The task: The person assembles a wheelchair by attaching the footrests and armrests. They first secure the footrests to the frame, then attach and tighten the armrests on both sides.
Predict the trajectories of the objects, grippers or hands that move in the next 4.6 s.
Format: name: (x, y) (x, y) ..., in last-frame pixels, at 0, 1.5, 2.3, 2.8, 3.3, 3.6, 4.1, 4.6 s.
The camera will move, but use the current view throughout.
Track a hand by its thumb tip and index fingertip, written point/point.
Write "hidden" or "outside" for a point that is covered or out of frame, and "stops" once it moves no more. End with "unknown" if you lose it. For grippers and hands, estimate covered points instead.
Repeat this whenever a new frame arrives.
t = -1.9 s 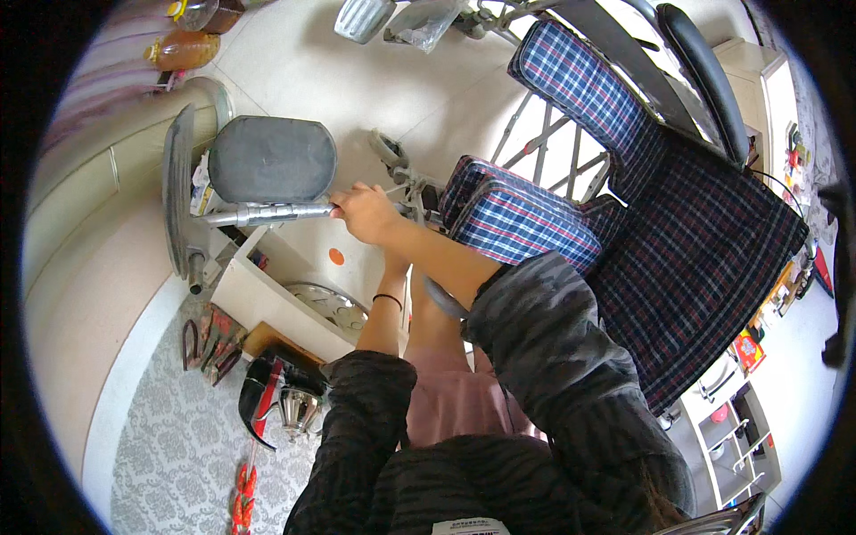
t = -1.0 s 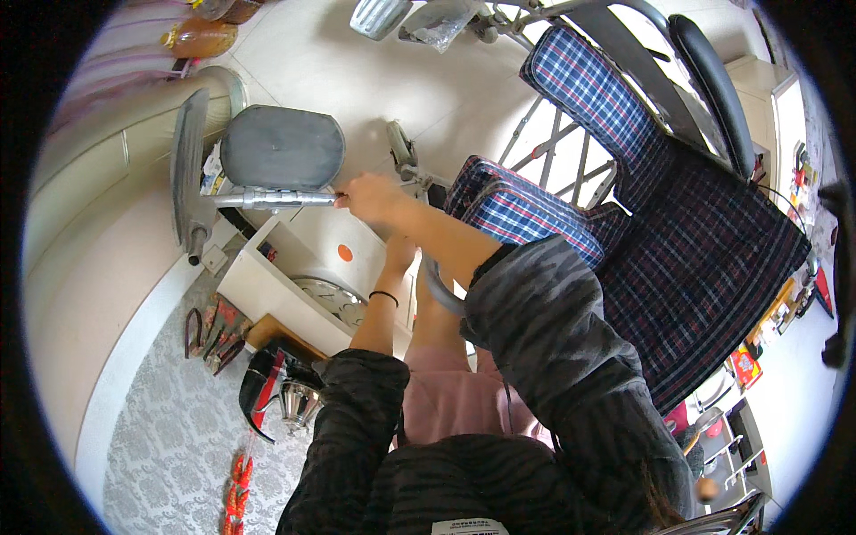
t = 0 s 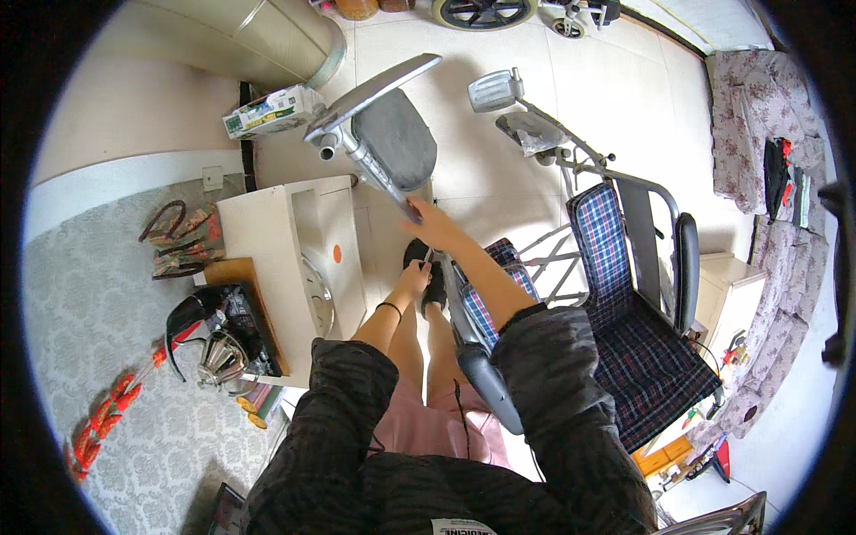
left hand: (427, 262)/(428, 268) (433, 261)/(429, 262) (383, 174)/(397, 184) (376, 167)/(388, 176) (419, 247)/(423, 263) (414, 247)/(416, 259) (421, 261)/(411, 267) (413, 256)/(419, 266)
right hand: (398, 222)/(405, 198) (412, 204)/(421, 202) (491, 243)/(499, 239) (491, 241)/(495, 242) (505, 265)/(520, 260) stops

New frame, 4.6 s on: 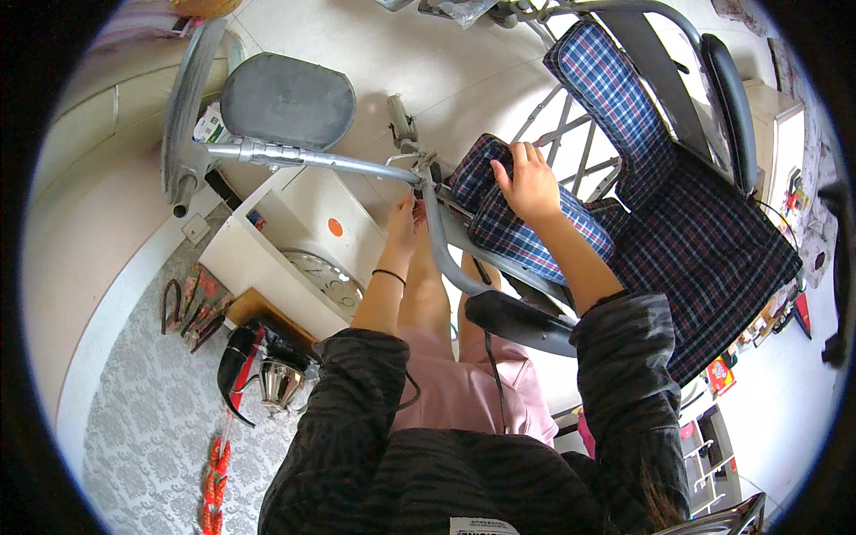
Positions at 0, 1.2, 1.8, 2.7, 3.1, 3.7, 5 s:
grey wheelchair footrest with calf pad: (265, 131) (265, 131) (265, 131) (261, 122) (262, 115) (262, 129) (307, 193)
left hand: (406, 193)/(418, 199) (408, 189)/(411, 197) (401, 182)/(414, 191) (406, 199)/(410, 208) (407, 201)/(410, 207) (414, 200)/(416, 203) (428, 212)/(428, 210)
right hand: (494, 164)/(514, 153) (483, 166)/(495, 146) (472, 151)/(480, 140) (278, 172)/(273, 141) (229, 174)/(226, 146) (233, 196)/(231, 176) (285, 274)/(258, 243)

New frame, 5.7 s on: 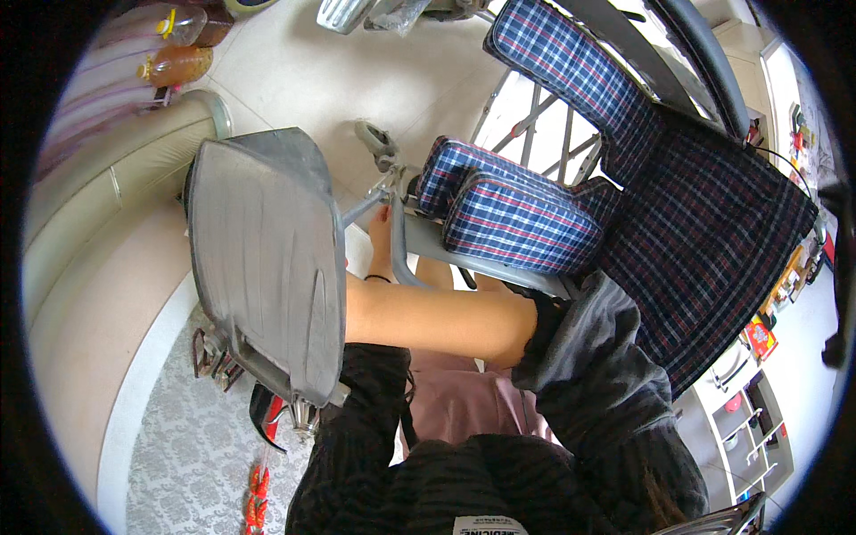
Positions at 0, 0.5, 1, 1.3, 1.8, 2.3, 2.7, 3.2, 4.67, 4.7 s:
grey wheelchair footrest with calf pad: (267, 241) (299, 248) (240, 201) (227, 189) (227, 168) (238, 184) stops
left hand: (398, 221)/(398, 217) (404, 230)/(401, 222) (402, 233)/(399, 223) (394, 229)/(390, 217) (329, 208)/(314, 194) (342, 212)/(329, 205) (397, 253)/(406, 245) (409, 275)/(443, 278) (424, 255)/(414, 244) (435, 252)/(416, 242)
right hand: (258, 323)/(228, 292) (263, 311)/(243, 287) (235, 285)/(233, 275) (216, 264)/(213, 252) (250, 231)/(229, 206) (499, 111)/(497, 107) (640, 19)/outside outside/(677, 18) (685, 312)/(710, 289) (687, 325)/(715, 305)

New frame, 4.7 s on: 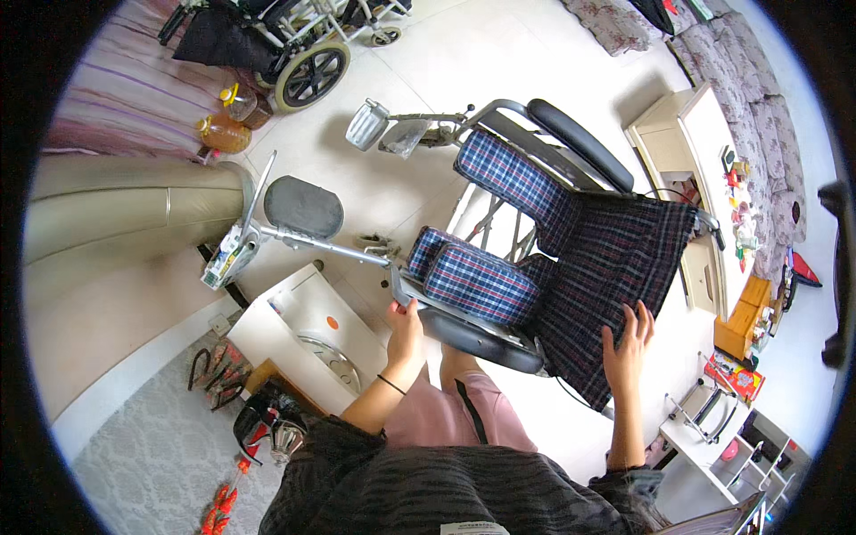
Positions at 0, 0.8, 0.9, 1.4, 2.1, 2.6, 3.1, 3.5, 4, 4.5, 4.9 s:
left hand: (416, 301)/(402, 299) (645, 459)/(651, 460) (657, 471)/(667, 474) (713, 397)/(725, 389) (751, 206)/(753, 192) (702, 108)/(690, 95) (583, 74)/(566, 75) (525, 135)/(512, 147) (513, 130)/(509, 144) stops
right hand: (610, 329)/(628, 308) (671, 437)/(687, 435) (675, 437)/(689, 434) (706, 371)/(713, 358) (732, 202)/(730, 190) (681, 68)/(669, 53) (559, 37)/(547, 38) (477, 117)/(478, 118) (480, 146)/(496, 150) (479, 144)/(490, 144) (430, 134)/(438, 140)

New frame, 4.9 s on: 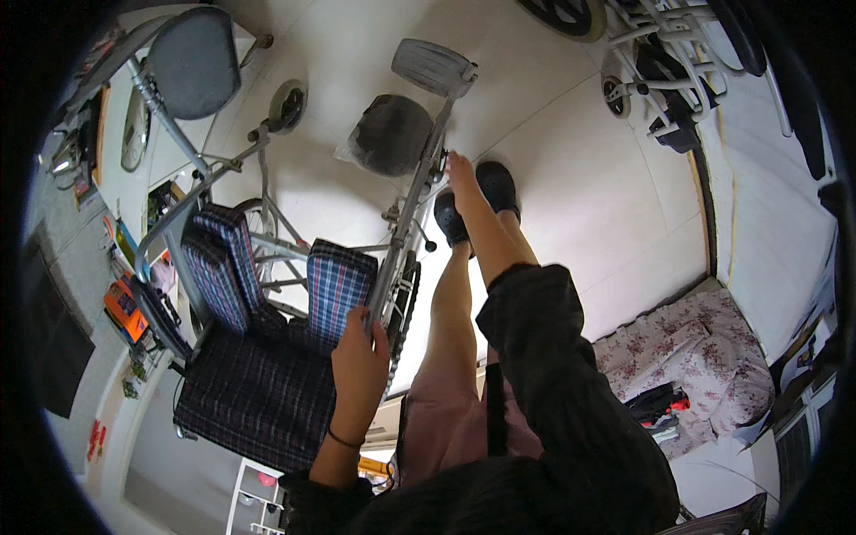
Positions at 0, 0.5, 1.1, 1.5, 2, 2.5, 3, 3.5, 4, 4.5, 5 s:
left hand: (377, 325)/(367, 314) (379, 335)/(367, 322) (450, 330)/(431, 301) (434, 234)/(444, 240) (440, 243)/(452, 242) (436, 244)/(449, 242) (437, 242)/(451, 241) (442, 247)/(453, 247) (436, 257)/(446, 247) (410, 224)/(416, 215) (413, 222)/(420, 213)
right hand: (449, 150)/(444, 159) (432, 109)/(432, 120) (440, 98)/(439, 111) (446, 99)/(445, 109) (461, 95)/(458, 102) (462, 93)/(460, 101) (458, 93)/(459, 100) (463, 106)/(462, 109) (469, 104)/(467, 107) (474, 100)/(469, 106) (473, 94)/(467, 102)

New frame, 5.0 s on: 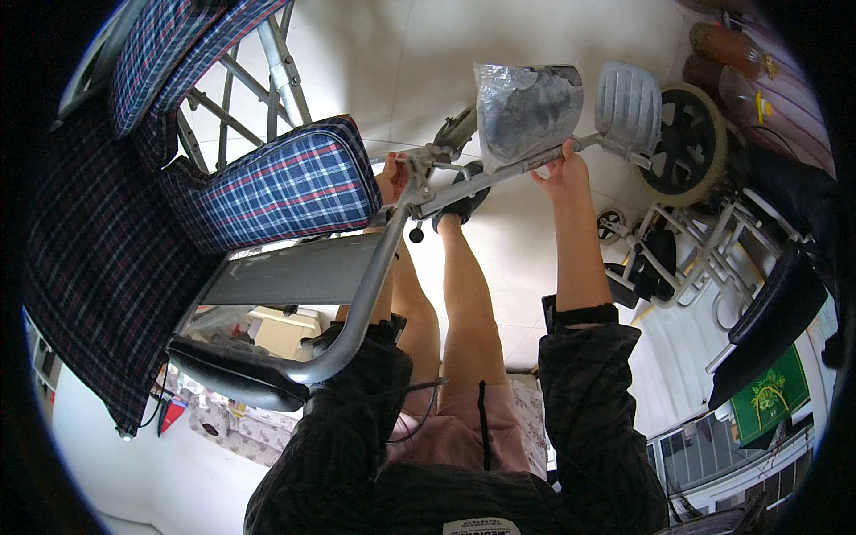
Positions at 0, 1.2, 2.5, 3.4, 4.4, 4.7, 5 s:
wheelchair footrest with plastic-wrapped calf pad: (543, 128) (563, 134) (557, 133) stops
left hand: (383, 157)/(396, 156) (406, 169)/(419, 167) (403, 170)/(420, 168) (403, 181)/(421, 179) (401, 190)/(421, 189) stops
right hand: (566, 139)/(551, 135) (596, 148)/(580, 145) (588, 147)/(571, 142) (577, 138)/(564, 141) (590, 145)/(576, 142) stops

